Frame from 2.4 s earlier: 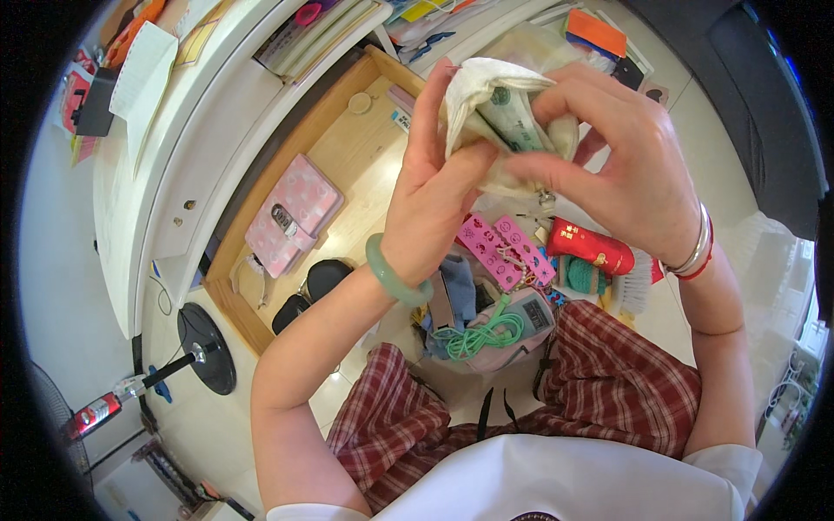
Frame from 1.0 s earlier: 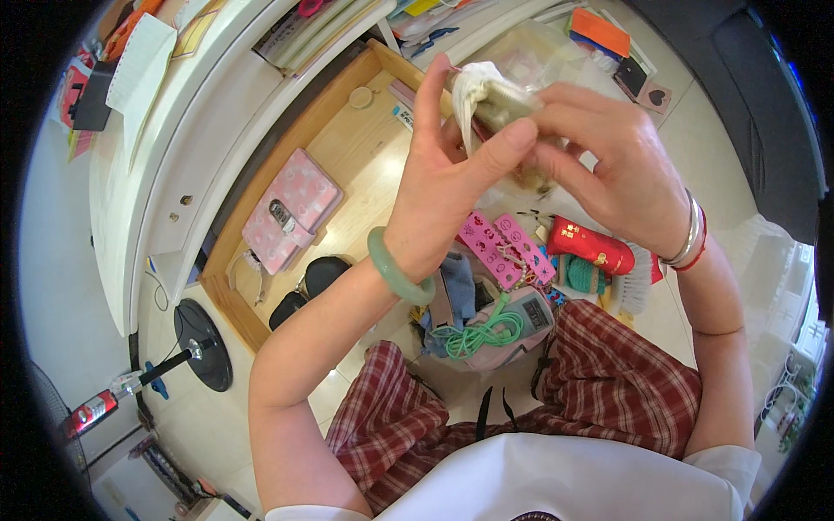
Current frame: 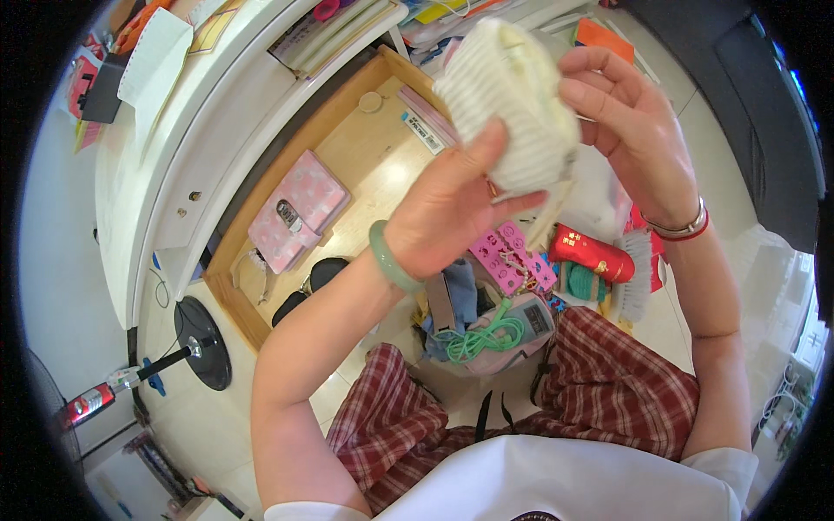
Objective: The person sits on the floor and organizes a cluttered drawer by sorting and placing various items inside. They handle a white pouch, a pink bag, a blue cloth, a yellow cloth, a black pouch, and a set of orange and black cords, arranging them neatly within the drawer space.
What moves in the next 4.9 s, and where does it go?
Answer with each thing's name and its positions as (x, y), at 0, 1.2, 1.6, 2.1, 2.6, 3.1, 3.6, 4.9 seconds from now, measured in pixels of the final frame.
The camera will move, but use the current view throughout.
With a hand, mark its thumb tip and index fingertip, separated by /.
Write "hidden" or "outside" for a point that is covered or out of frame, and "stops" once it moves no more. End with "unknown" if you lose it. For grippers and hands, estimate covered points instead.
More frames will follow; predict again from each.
white ribbed pouch: (508, 107) (443, 148) (366, 146) (354, 139) (357, 153) stops
pink bag with gray trim: (511, 335) (511, 335) (511, 335) (511, 335) (511, 335) (511, 335) (513, 333) (564, 280)
green coiled cord: (481, 337) (481, 337) (481, 337) (481, 337) (481, 337) (481, 337) (499, 337) (481, 361)
left hand: (486, 116)/(521, 108) (415, 138)/(432, 114) (342, 142)/(351, 133) (372, 190)/(362, 160) (357, 189)/(352, 157) (441, 331)/(461, 312) (479, 371)/(496, 339) (543, 257)/(537, 249)
right hand: (576, 77)/(559, 71) (504, 83)/(492, 53) (377, 122)/(371, 98) (389, 164)/(372, 157) (373, 116)/(373, 108) (532, 310)/(536, 285) (530, 328)/(543, 300) (614, 242)/(611, 228)

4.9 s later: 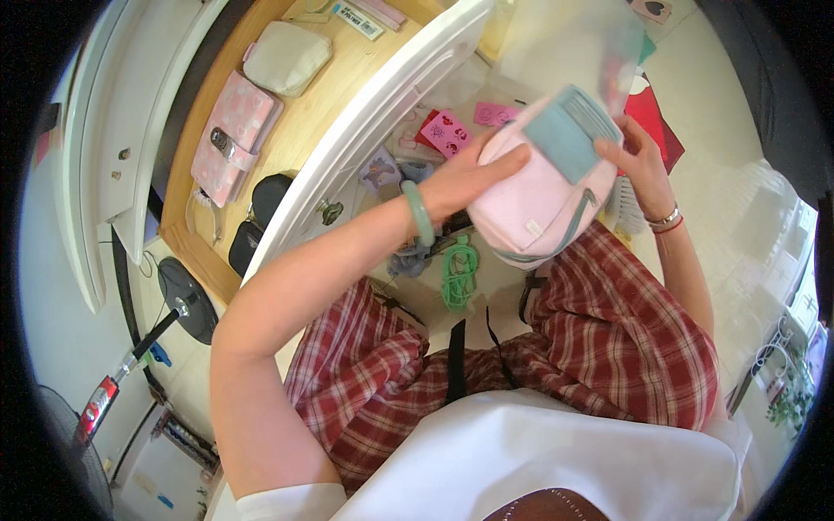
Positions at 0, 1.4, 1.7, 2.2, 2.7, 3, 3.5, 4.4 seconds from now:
pink bag with gray trim: (545, 176) (589, 166) (521, 137) (565, 139) (425, 53) (236, 70) (311, 98) (307, 103)
left hand: (517, 149)/(512, 142) (569, 113)/(573, 121) (503, 85)/(533, 103) (505, 58)/(546, 85) outside (151, 67)/(180, 36) (276, 119)/(253, 82) (267, 192)/(242, 138)
right hand: (606, 135)/(602, 121) (578, 185)/(601, 107) (632, 146)/(649, 87) (612, 138)/(615, 116) outside outside (373, 37)/outside (442, 93)/(434, 86)

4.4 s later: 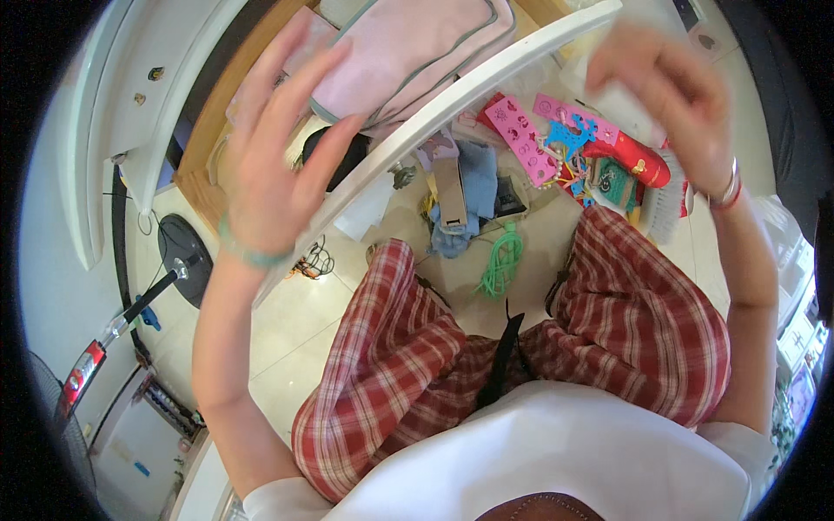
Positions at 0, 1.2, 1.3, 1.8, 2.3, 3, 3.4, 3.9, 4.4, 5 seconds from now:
blue cloth gloves: (472, 193) (478, 196) (484, 190) (501, 202) (524, 190) (564, 195) (683, 117) (576, 218) (526, 204) (532, 207)
brown strip lettered Chone: (450, 191) (496, 155) (528, 136) (545, 104) stops
red packet with gold print: (635, 158) (635, 158) (635, 158) (635, 158) (635, 158) (635, 158) (635, 158) (635, 158) (648, 163) (683, 145)
red folded paper: (687, 153) (687, 153) (687, 153) (687, 153) (687, 153) (687, 153) (687, 153) (687, 153) (687, 153) (684, 178)
left hand: (355, 133)/(350, 60) (466, 229)/(446, 206) (471, 235)/(457, 218) (474, 200)/(486, 182) (514, 208)/(504, 168) (520, 230)/(525, 216) (488, 254)/(499, 242) (553, 256)/(545, 204) (518, 212)/(514, 201) (522, 211)/(517, 204)
right hand: (585, 80)/(569, 71) (518, 166)/(521, 167) (536, 154)/(536, 151) (542, 186)/(522, 168) (554, 181)/(538, 169) (579, 175)/(576, 170) (722, 121)/(710, 111) (573, 193)/(566, 178) (642, 184)/(645, 151) (695, 168)/(677, 153)

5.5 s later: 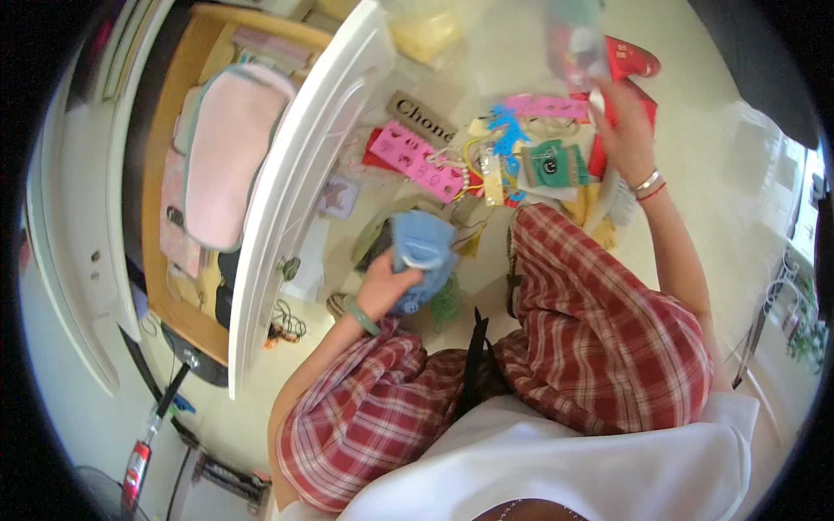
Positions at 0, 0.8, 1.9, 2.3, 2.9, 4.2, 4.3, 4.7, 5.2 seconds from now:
blue cloth gloves: (421, 257) (436, 306) (433, 257) (438, 242) (430, 253) (342, 304) (345, 291) (394, 272) (394, 272)
brown monogram wallet: (380, 244) (380, 244) (197, 245) (187, 307) (204, 311) stops
navy pom-pom keychain: hidden hidden hidden (248, 340) (248, 340) (248, 340) (248, 340) (252, 332) (227, 459)
left hand: (424, 272)/(423, 253) (427, 326)/(427, 303) (434, 279)/(422, 265) (431, 279)/(420, 261) (417, 280)/(408, 267) (353, 321)/(350, 300) (350, 318)/(345, 297) (276, 329)/(270, 326) (229, 425)/(230, 421)
right hand: (588, 115)/(587, 87) (458, 210)/(430, 194) (316, 227)/(284, 95) (204, 297)/(176, 281) (227, 284)/(195, 301) (385, 238)/(372, 224) (378, 247)/(367, 232) (374, 291)/(366, 278) (250, 411)/(224, 387)

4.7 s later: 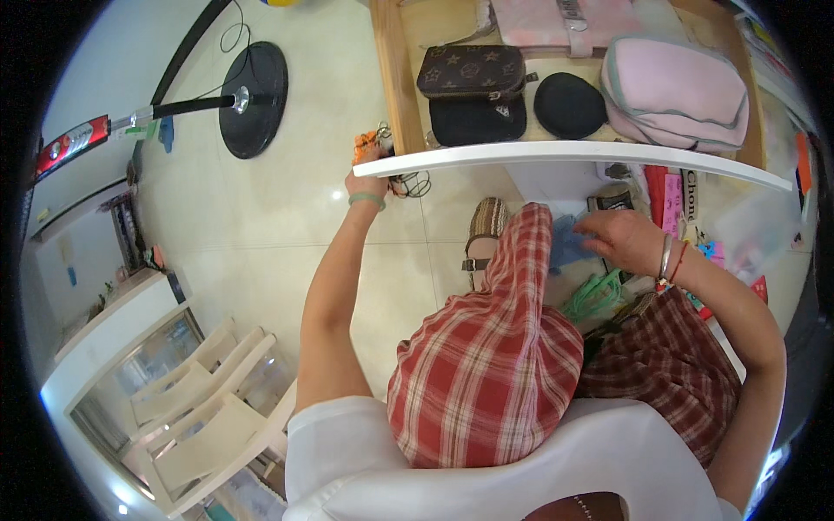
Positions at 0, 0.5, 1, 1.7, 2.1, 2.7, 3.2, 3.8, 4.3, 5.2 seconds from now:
navy pom-pom keychain: (383, 141) (322, 260) (519, 238) hidden (384, 16) (689, 160) (726, 205) (634, 67) (771, 131) (570, 80)
orange and black cords: (370, 148) (370, 148) (424, 171) (566, 197) (704, 219) (656, 183) (670, 218) (668, 127) (765, 128) hidden
left hand: (381, 163)/(377, 155) (305, 202)/(312, 199) (355, 13)/(432, 20) unknown
right hand: (586, 247)/(580, 230) (527, 244)/(488, 170) (652, 175)/(611, 155) (632, 294)/(618, 289) (774, 220)/(727, 178) (730, 225)/(718, 198) (756, 207)/(750, 186) (791, 207)/(774, 202) unknown

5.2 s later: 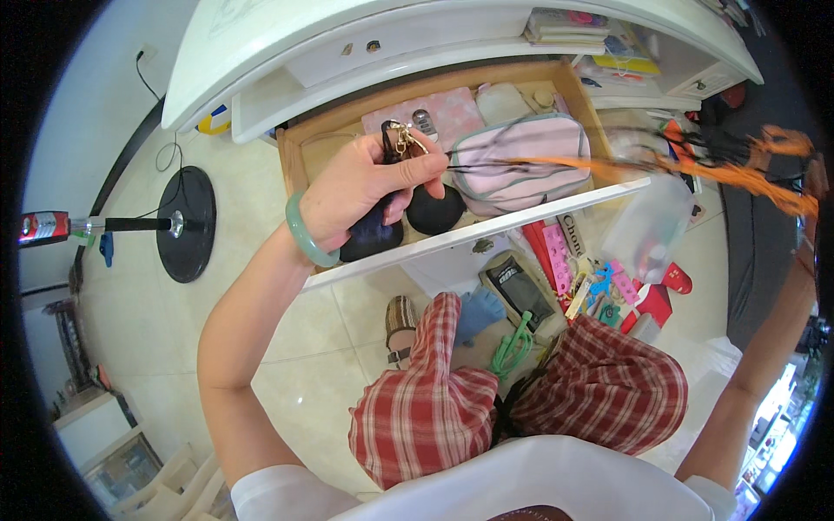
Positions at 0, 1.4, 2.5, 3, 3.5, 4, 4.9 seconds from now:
navy pom-pom keychain: (373, 221) (327, 178) (349, 184) (367, 202) (372, 188) (325, 198) (328, 165)
orange and black cords: (710, 163) (750, 266) (506, 208) (484, 219) (519, 205) (545, 218) (588, 240)
left hand: (435, 156)/(428, 161) (354, 156)/(362, 145) (360, 136)/(359, 153) (407, 220)/(389, 196) (406, 201)/(406, 180) (340, 150)/(354, 131) (309, 165)/(320, 147)
right hand: (810, 171)/(802, 144) (755, 291)/(756, 282) (455, 174)/(454, 177) (428, 148)/(425, 157) (444, 145)/(440, 161) (554, 311)/(551, 307) (580, 220)/(581, 228)

